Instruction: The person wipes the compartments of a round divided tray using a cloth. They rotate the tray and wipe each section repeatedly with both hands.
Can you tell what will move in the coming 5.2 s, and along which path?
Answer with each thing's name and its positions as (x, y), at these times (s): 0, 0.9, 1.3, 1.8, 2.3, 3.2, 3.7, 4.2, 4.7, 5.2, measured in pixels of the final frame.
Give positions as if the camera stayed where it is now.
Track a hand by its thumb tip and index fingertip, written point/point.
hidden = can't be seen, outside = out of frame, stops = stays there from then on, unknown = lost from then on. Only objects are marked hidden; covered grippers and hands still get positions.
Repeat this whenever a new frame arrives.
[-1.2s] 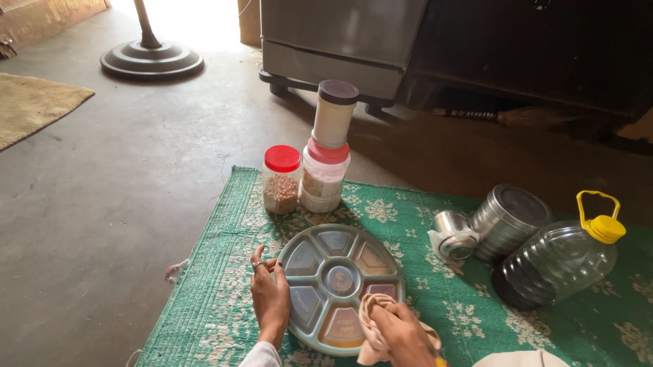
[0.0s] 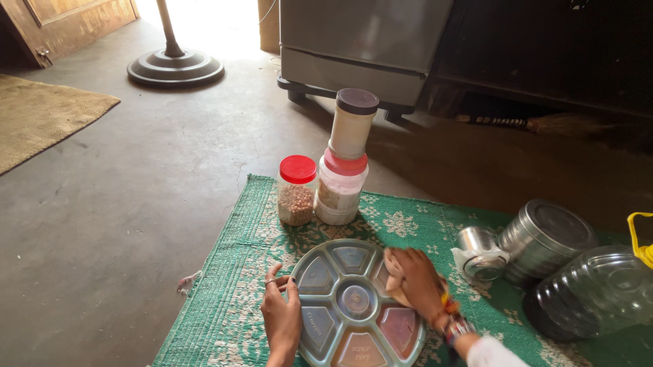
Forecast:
beige cloth: (398, 277) (372, 329) outside outside (482, 186) (651, 135) outside (465, 225) (416, 325) (378, 319)
left hand: (290, 281)/(278, 267) (292, 277)/(291, 282) (293, 280)/(295, 284) (289, 279)/(292, 280) (280, 276)/(285, 278) (262, 277)/(278, 280) (277, 278)/(287, 282) (284, 273)/(292, 276) (312, 271)/(302, 256) (355, 304)/(360, 292)
right hand: (403, 273)/(393, 254) (389, 300)/(379, 300) (512, 195)/(503, 190) (565, 174)/(547, 158) (552, 220)/(515, 202) (455, 274)/(450, 271) (501, 180)/(491, 178) (484, 256)/(470, 246) (422, 320)/(405, 313) (380, 350)/(370, 298)

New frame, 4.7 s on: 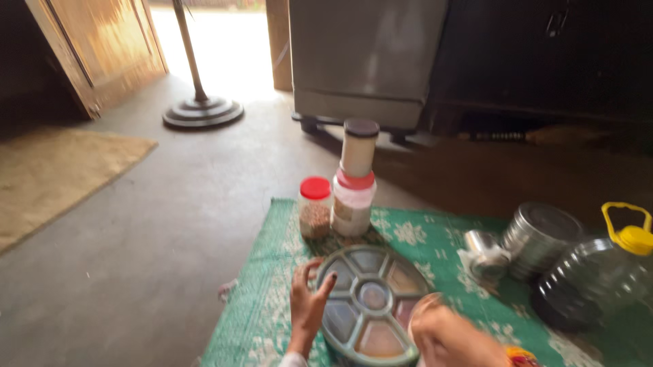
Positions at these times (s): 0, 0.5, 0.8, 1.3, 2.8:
beige cloth: (426, 314) (393, 312) (523, 176) (426, 171) (497, 215)
left hand: (332, 273)/(323, 261) (373, 301)/(376, 290) (311, 282)/(308, 275) (299, 276)/(297, 271) (306, 286)/(305, 284)
right hand: (431, 310)/(416, 304) (396, 335)/(385, 295) (462, 215)/(472, 203) (452, 188)/(450, 169) (481, 284)/(469, 261)

